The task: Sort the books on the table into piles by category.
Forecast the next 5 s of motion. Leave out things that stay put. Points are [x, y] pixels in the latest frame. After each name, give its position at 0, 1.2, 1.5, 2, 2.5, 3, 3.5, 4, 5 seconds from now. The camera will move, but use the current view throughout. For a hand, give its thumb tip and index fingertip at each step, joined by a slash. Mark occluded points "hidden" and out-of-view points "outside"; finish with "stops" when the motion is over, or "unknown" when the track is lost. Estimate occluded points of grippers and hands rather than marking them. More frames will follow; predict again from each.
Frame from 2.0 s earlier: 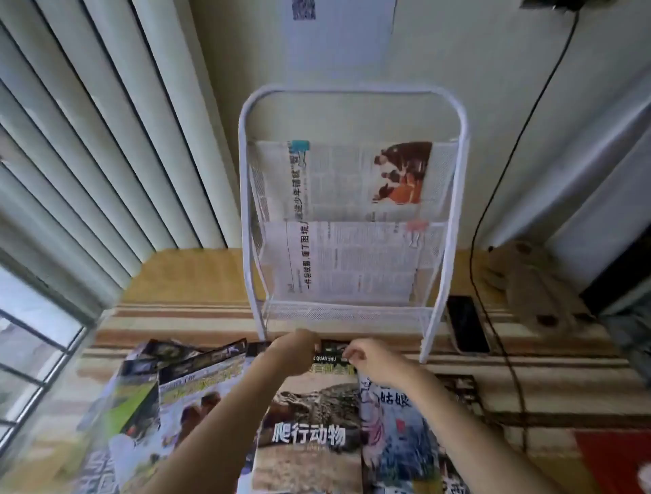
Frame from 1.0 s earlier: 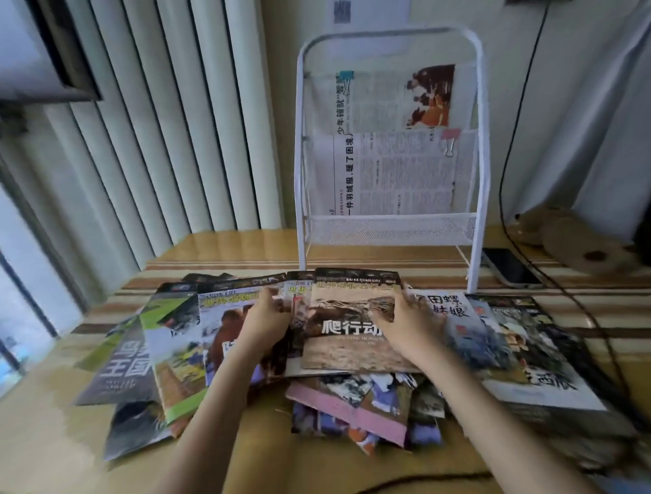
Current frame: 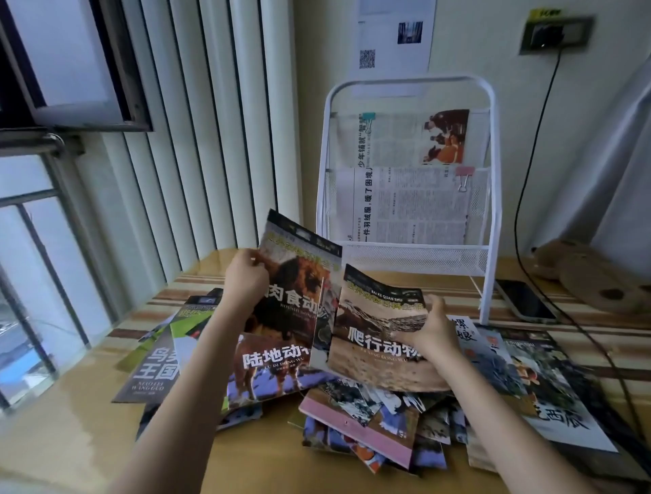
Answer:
orange lion encyclopedia (肉食动物): [293, 280] [329, 333] [335, 336] [342, 336] [355, 355] hidden hidden hidden hidden
camel encyclopedia (陆地动物): [273, 362] [266, 347] [264, 350] [224, 325] [295, 344] [302, 276] [324, 273] [353, 310] [462, 258]
left hand: [257, 267]/[263, 258] [265, 307]/[257, 302] [258, 330]/[241, 302] [188, 303]/[180, 265] [255, 324]/[244, 293] [277, 267]/[256, 256] [274, 301]/[258, 295] [298, 307]/[297, 305] [417, 329]/[411, 325]
right hand: [389, 332]/[424, 297] [342, 316]/[351, 304] [345, 318]/[357, 301] [354, 320]/[358, 301] [321, 294]/[322, 293] [322, 264]/[330, 242] [339, 279]/[342, 274] [368, 301]/[373, 298] [479, 268]/[485, 261]

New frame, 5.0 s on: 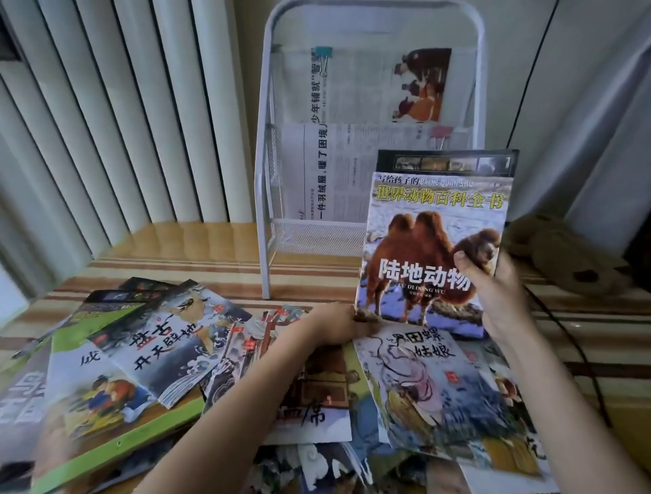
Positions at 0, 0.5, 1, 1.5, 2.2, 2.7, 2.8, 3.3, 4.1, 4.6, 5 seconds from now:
camel encyclopedia (陆地动物): [432, 244] [359, 225] [297, 240] [294, 245] stops
white and brown story booklet (黄香温席): [310, 392] [310, 392] [310, 392] [310, 392] [256, 427] [253, 427] [255, 418] [263, 397] hidden hidden hidden
blue story booklet with lady in pink (田螺姑娘): [432, 387] [432, 387] [432, 387] [432, 387] [396, 433] [387, 407] [381, 399] [364, 393] [246, 408] [213, 423] [197, 437]
left hand: [377, 326]/[372, 317] [321, 291]/[327, 306] [276, 283]/[239, 260] [286, 297]/[291, 286] [244, 380]/[201, 329] [245, 374]/[205, 334] [250, 355]/[211, 306] [250, 356]/[235, 322] [240, 358]/[222, 298] [204, 369]/[198, 322] [204, 375]/[204, 333]
right hand: [452, 256]/[460, 248] [375, 238]/[382, 231] [317, 262]/[341, 264] [340, 358]/[338, 322] [338, 383]/[358, 321] [360, 377]/[402, 316] [359, 373]/[402, 324] [338, 371]/[360, 329] [350, 368]/[381, 323] [300, 429]/[327, 334] [337, 389]/[356, 331]

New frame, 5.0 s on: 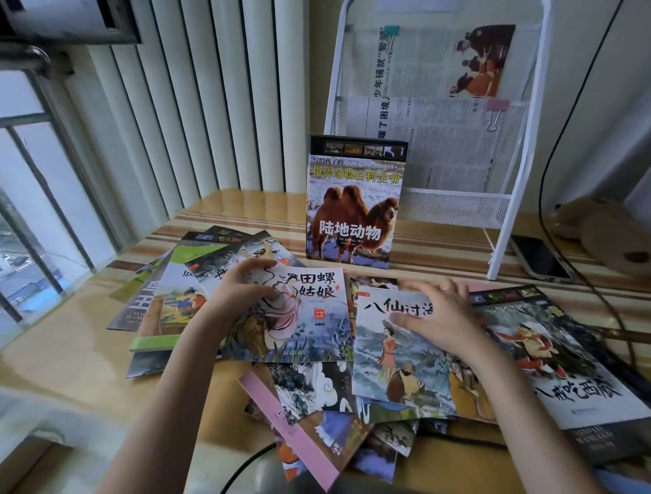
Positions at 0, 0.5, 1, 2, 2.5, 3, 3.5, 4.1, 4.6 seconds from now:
blue story booklet with lady in pink (田螺姑娘): [292, 314] [285, 356] [240, 361] hidden hidden hidden hidden hidden hidden
blue-grey Eight Immortals booklet (八仙过海): [417, 351] [309, 307] [294, 334] [353, 292] [408, 347] [440, 349] [491, 364] hidden hidden
yellow-green three monks booklet (三个和尚): [392, 409] [392, 409] [412, 374] [449, 303] [393, 295] [417, 296] [476, 293] [508, 269] [454, 282]
Pigsy watermelon booklet (猪八戒吃西瓜): [554, 362] [554, 362] [554, 362] [554, 362] [527, 374] [530, 354] hidden hidden hidden
Monkey King booklet (大闹天宫): [336, 387] [336, 387] [336, 387] [336, 387] [336, 387] [336, 387] [336, 387] [336, 387] [356, 368]
white story booklet with orange-robed figure: [295, 392] [295, 392] [295, 392] [295, 392] [295, 392] [295, 392] [295, 392] [295, 392] [294, 364]
left hand: [280, 295]/[280, 264] [297, 280]/[293, 268] [273, 296]/[252, 251] [318, 264]/[327, 251] [358, 291]/[348, 240] [375, 286]/[381, 262] [432, 279]/[392, 236] [457, 295]/[446, 264] [334, 326]/[335, 291]
right hand: [388, 313]/[403, 278] [313, 260]/[338, 246] [390, 334]/[431, 281] [441, 246]/[433, 238] [453, 319]/[500, 289] [535, 290]/[542, 302] [527, 253]/[513, 257] [505, 283]/[512, 278] [470, 276]/[471, 267]

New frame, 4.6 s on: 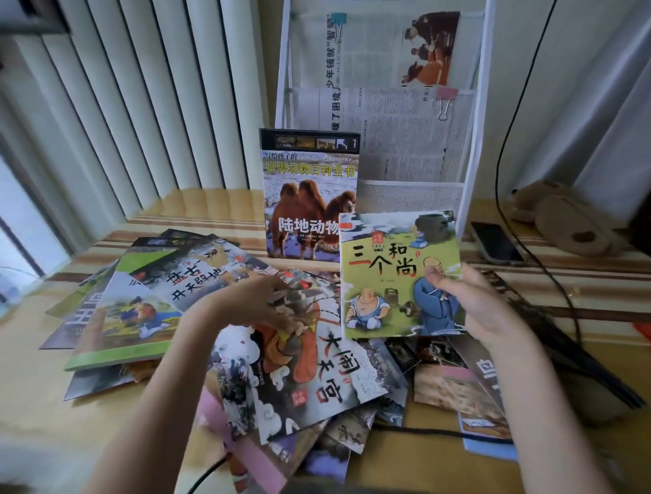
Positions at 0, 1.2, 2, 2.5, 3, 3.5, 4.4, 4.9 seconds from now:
yellow-green three monks booklet (三个和尚): [401, 275] [365, 249] [416, 203] [429, 226] [438, 222] [433, 227] stops
pink idiom puzzle book (成语填字): [269, 443] [269, 443] [269, 443] [269, 443] [269, 443] [298, 364] [390, 312] [454, 329]
colourful phoenix story booklet: hidden hidden hidden hidden hidden hidden [277, 396] [298, 404]
blue shark encyclopedia (水中动物): hidden [379, 369] [379, 369] [379, 369] [379, 369] [379, 369] [379, 369] [256, 434]
left hand: [291, 326]/[294, 290] [345, 263]/[324, 229] [398, 218]/[385, 205] [405, 255]/[387, 230] [398, 243]/[385, 227] [299, 305]/[289, 287] [289, 322]/[289, 291] [283, 309]/[283, 300]
right hand: [423, 267]/[427, 257] [376, 263]/[381, 258] [437, 283]/[442, 289] [456, 253]/[463, 246] [464, 249]/[464, 230] [312, 345]/[311, 275] [410, 272]/[411, 248] [455, 283]/[446, 263]

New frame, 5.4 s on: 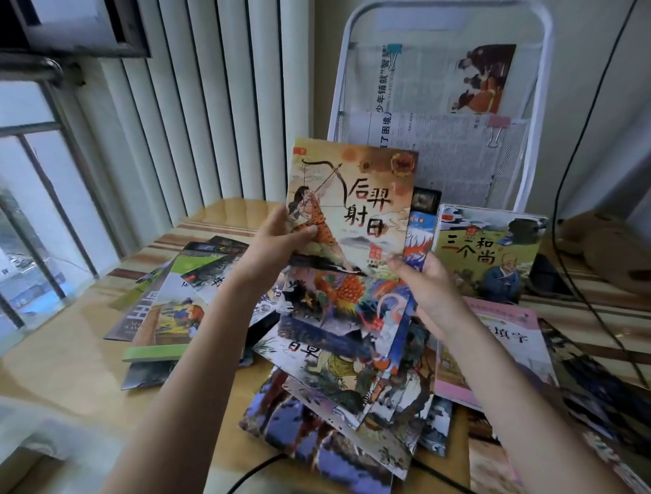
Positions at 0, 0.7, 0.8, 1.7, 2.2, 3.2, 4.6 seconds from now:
orange archer booklet (后羿射日): [349, 209] [358, 279] [364, 278] [344, 302] [328, 308] hidden hidden
blue shark encyclopedia (水中动物): [336, 336] [359, 209] [345, 209] [342, 365] [342, 365] [342, 365] [345, 321]
grey Pangu booklet (盘古开天辟地): [222, 275] [222, 275] [222, 275] [247, 281] [247, 227] [490, 246] [480, 254]
left hand: [315, 231]/[311, 214] [320, 246]/[320, 243] [324, 247]/[314, 245] [263, 284]/[199, 260] [213, 244]/[195, 225] [436, 264]/[443, 250] [304, 272]/[296, 251]
right hand: [386, 252]/[387, 247] [387, 278]/[392, 266] [392, 277]/[396, 268] [374, 289]/[373, 273] [363, 292]/[361, 272] [502, 306]/[508, 308] [377, 292]/[388, 287]

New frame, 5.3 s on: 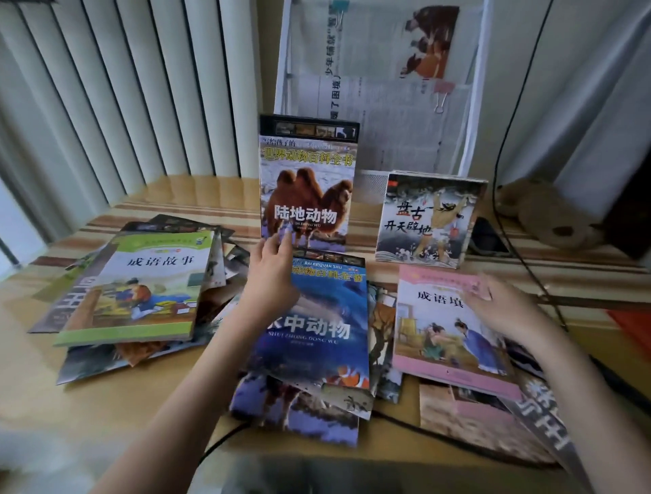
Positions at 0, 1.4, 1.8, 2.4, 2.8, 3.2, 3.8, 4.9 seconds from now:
pink idiom puzzle book (成语填字): [450, 328] [433, 316] [435, 331] [435, 331] [436, 321] [432, 318] [407, 264] [431, 302]
woodpecker encyclopedia (鸟类王国): [549, 397] [578, 334] [522, 227] [305, 181] stops
dark grey story booklet (岳母刺字): hidden [633, 398] [633, 398] [633, 398] [633, 398] [559, 354] [547, 347] hidden
pink illustrated book: hidden [484, 399] [484, 399] [484, 399] [484, 399] [484, 399] [484, 399] [519, 322]
left hand: [289, 280]/[285, 227] [464, 368]/[448, 310] [447, 240]/[443, 253] [286, 233]/[246, 207] [379, 263]/[375, 242] [474, 393]/[468, 308] [400, 283]/[390, 239] [439, 362]/[472, 341]
right hand: [457, 289]/[465, 275] [620, 296]/[635, 305] [555, 239]/[561, 228] [342, 226]/[354, 206] [446, 271]/[461, 261] [517, 331]/[528, 320] [513, 335]/[548, 320] [529, 321]/[527, 341]

